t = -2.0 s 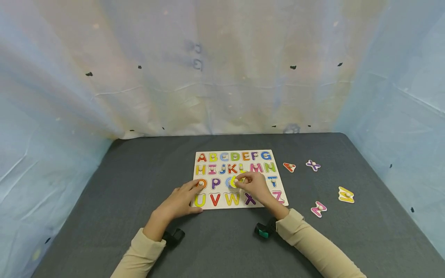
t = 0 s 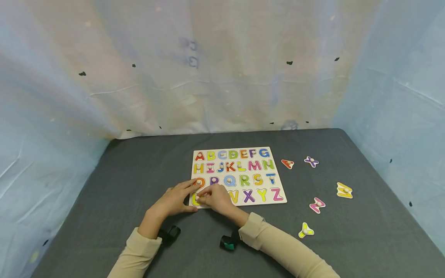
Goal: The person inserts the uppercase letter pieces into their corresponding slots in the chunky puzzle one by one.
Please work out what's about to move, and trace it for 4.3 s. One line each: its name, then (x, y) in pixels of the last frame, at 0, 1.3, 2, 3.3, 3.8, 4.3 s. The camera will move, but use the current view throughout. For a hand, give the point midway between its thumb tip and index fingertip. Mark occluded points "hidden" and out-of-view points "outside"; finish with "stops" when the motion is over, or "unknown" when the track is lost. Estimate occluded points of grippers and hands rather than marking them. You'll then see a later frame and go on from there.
red letter V piece: (288, 164) (288, 164) (288, 164) (286, 166) (257, 175) (232, 188)
right hand: (193, 199) (251, 157) (287, 159) (285, 166) (254, 175) (230, 189)

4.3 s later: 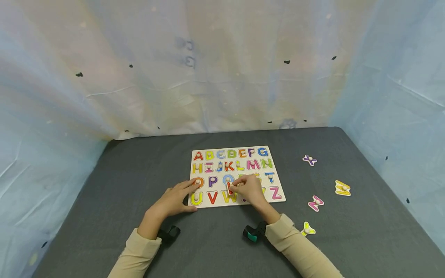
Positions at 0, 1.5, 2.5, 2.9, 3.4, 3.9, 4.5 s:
red letter V piece: (231, 188) (212, 197) stops
right hand: (229, 188) (208, 197) (243, 180) (277, 170) (316, 175) (338, 182) (342, 190)

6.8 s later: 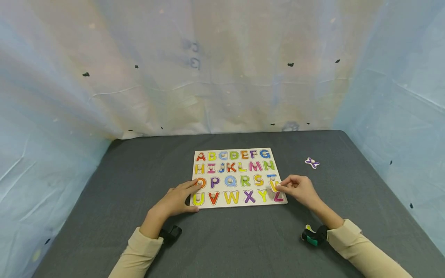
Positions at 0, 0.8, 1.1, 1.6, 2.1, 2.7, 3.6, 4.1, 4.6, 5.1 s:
yellow letter W piece: (275, 186) (241, 193) (233, 195) stops
right hand: (277, 189) (241, 196) (231, 197) (227, 200) (228, 200) (230, 199) (278, 175) (299, 167) (312, 161) (313, 161)

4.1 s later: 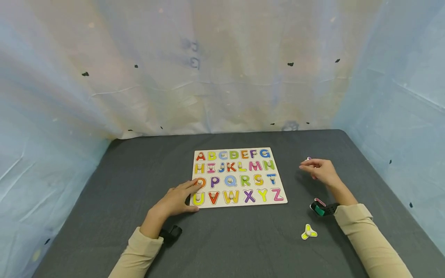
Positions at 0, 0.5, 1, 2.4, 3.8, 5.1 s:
purple letter X piece: (309, 158) (311, 162) (311, 162) (308, 164) (268, 187) (249, 196)
right hand: (299, 167) (312, 161) (313, 161) (309, 164) (268, 188) (247, 197)

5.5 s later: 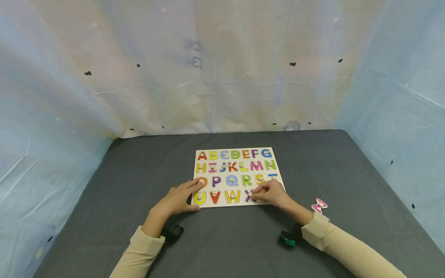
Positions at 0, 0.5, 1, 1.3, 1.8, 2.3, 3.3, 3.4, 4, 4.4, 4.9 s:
yellow-green letter Y piece: (310, 231) (310, 231) (310, 231) (310, 231) (308, 231) (308, 232) (289, 201) (287, 200) (272, 196) (266, 194) (263, 194)
right hand: (250, 197) (269, 196) (290, 208) (301, 218) (309, 234) (307, 236) (288, 206) (285, 204) (271, 198) (264, 196) (262, 196)

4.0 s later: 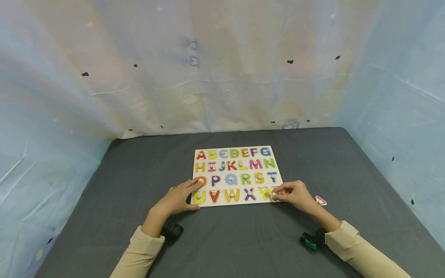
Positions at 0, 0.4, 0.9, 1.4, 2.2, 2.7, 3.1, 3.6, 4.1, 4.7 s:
yellow-green letter Y piece: (271, 195) (265, 193) stops
pink letter Z piece: (321, 201) (321, 201) (321, 201) (321, 201) (321, 201) (318, 202) (318, 203) (315, 200) (312, 201) (293, 193)
right hand: (271, 196) (264, 195) (261, 194) (262, 194) (297, 192) (318, 200) (318, 204) (315, 200) (313, 201) (294, 195)

